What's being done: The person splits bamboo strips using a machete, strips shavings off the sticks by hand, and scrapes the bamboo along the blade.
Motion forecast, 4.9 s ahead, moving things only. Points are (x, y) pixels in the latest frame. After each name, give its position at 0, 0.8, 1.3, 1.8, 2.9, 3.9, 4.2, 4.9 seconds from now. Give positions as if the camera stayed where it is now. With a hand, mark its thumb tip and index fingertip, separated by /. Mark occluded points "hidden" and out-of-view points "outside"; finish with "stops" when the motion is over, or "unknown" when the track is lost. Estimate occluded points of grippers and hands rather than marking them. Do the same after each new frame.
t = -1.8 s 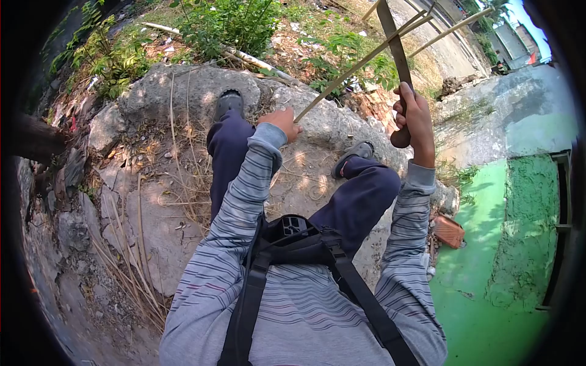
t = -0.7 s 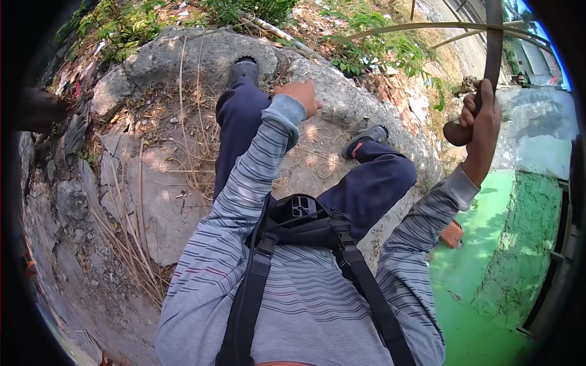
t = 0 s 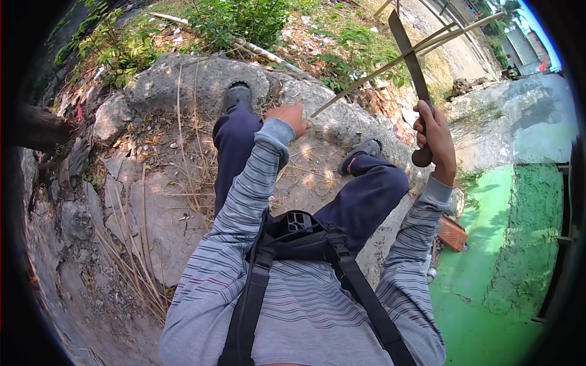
machete with wooden handle: (419, 84) (395, 74) (476, 64) (437, 66) (385, 89) (372, 85) (420, 77) (434, 70)
split bamboo strip: (389, 66) (373, 60) (432, 38) (411, 42) (383, 65) (376, 64) (414, 50) (424, 43)
right hand: (422, 102)/(417, 111) (390, 96)/(387, 107) (472, 89)/(459, 97) (432, 86)/(422, 93) (381, 98)/(377, 107) (369, 98)/(364, 107) (420, 91)/(411, 101) (432, 84)/(423, 94)

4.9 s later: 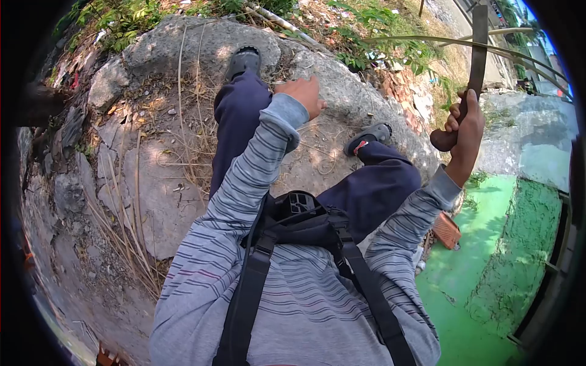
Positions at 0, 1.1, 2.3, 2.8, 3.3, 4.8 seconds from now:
machete with wooden handle: (476, 75) (404, 81) (464, 87) (442, 76) (395, 87) (405, 86)
split bamboo strip: (472, 44) (422, 60) (483, 75) (475, 65) (426, 65) (449, 67)
right hand: (472, 90)/(459, 96) (400, 89)/(394, 98) (452, 95)/(441, 99) (431, 91)/(421, 94) (387, 102)/(382, 108) (390, 100)/(388, 106)

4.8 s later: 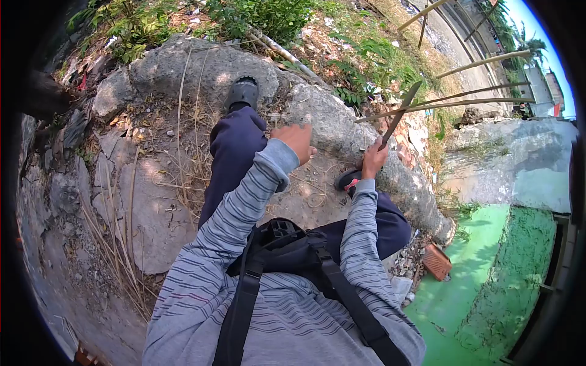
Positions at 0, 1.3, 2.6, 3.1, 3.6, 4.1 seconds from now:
machete with wooden handle: (395, 124) (367, 137) (437, 117) (374, 139) (432, 121) (376, 143)
split bamboo strip: (440, 103) (420, 121) (485, 114) (417, 110) (495, 166) (425, 119)
right hand: (379, 138)/(377, 144) (356, 145)/(352, 150) (421, 128)/(412, 130) (366, 148)/(362, 152) (404, 121)/(397, 126) (360, 151)/(357, 156)

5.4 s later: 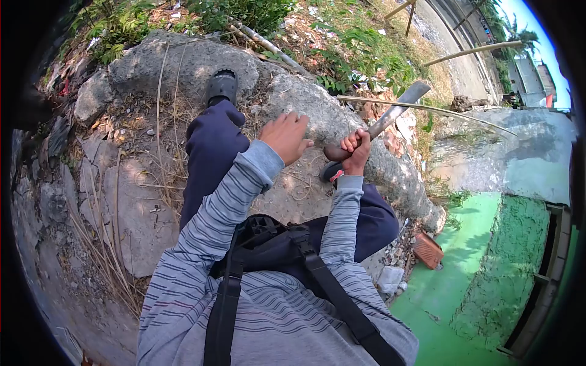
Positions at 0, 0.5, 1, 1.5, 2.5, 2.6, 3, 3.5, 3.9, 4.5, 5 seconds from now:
machete with wooden handle: (385, 121) (384, 141) (386, 143) (402, 152) (367, 123) (385, 118) (356, 140) (357, 148) (379, 132) (382, 126) (352, 146)
split bamboo strip: (430, 109) (427, 102) (435, 87) (454, 120) (432, 106) (463, 113) (419, 121) (419, 143) (450, 162) (457, 146) (406, 129)
left hand: (308, 145)/(301, 122) (335, 140)/(328, 109) (332, 141)/(326, 132) (327, 131)/(320, 92) (307, 132)/(301, 98) (308, 134)/(303, 99) (308, 131)/(306, 95) (310, 138)/(308, 104) (311, 136)/(311, 101) (314, 141)/(316, 107) unknown
right hand: (362, 130)/(360, 138) (357, 166)/(358, 177) (362, 183)/(366, 191) (404, 182)/(378, 195) (356, 130)/(346, 138) (371, 118)/(364, 126) (336, 144)/(333, 149) (340, 147)/(337, 151) (356, 126)/(352, 131) (364, 123)/(358, 126) (334, 152)/(331, 154)

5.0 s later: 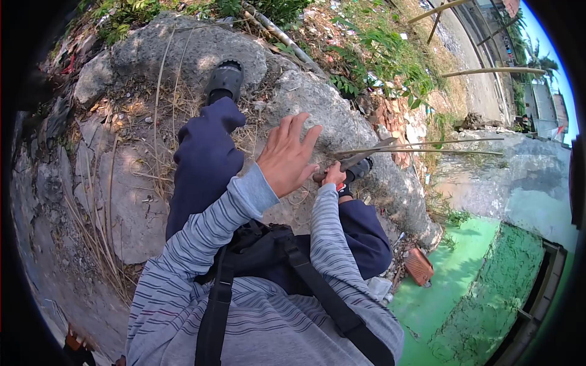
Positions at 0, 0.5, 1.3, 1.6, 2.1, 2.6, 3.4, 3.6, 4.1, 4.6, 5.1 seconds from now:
machete with wooden handle: (357, 158) (361, 149) (353, 162) (351, 168) (414, 162) (386, 151) (408, 153) (354, 157) (400, 152) (386, 150) (357, 158)
split bamboo strip: (417, 149) (431, 152) (430, 194) (426, 200) (478, 232) (463, 179) (495, 203) (436, 157) (487, 203) (472, 193) (432, 192)
right hand: (337, 162)/(333, 164) (340, 145)/(334, 149) (330, 164)/(325, 168) (332, 167)/(328, 177) (402, 166)/(388, 168) (376, 157)/(364, 164) (395, 159)/(382, 164) (346, 158)/(338, 166) (385, 159)/(373, 164) (379, 156)/(366, 163) (359, 159)/(345, 165)

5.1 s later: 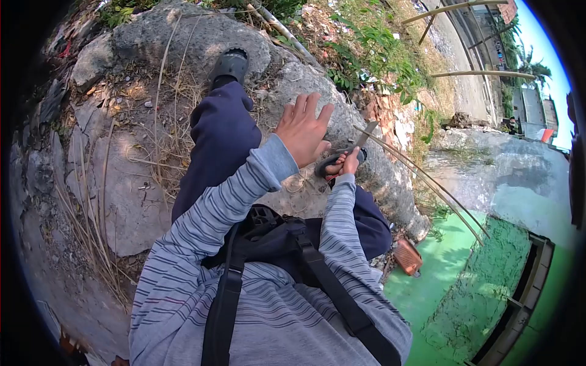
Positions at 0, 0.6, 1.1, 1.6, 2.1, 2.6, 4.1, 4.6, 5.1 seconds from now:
machete with wooden handle: (357, 146) (342, 144) (339, 144) (336, 138) (336, 144) (341, 142) (380, 146) (345, 142) (346, 138)
split bamboo strip: (426, 178) (387, 196) (389, 201) (389, 215) (414, 189) (426, 130) (433, 216) (426, 164) (406, 185)
left hand: (323, 141)/(328, 104) (321, 140)/(328, 101) (369, 218)/(399, 192) (383, 203)/(401, 195) (404, 176)/(403, 169) (398, 116)/(406, 79) (371, 79)/(368, 42) (375, 79)/(374, 40) (391, 186)/(420, 149)
right hand: (358, 147)/(346, 152) (345, 148)/(333, 153) (332, 157)/(322, 164) (329, 153)/(319, 161) (333, 154)/(323, 161) (337, 149)/(333, 156) (376, 153)/(363, 156) (344, 144)/(335, 151) (327, 164)/(326, 165)

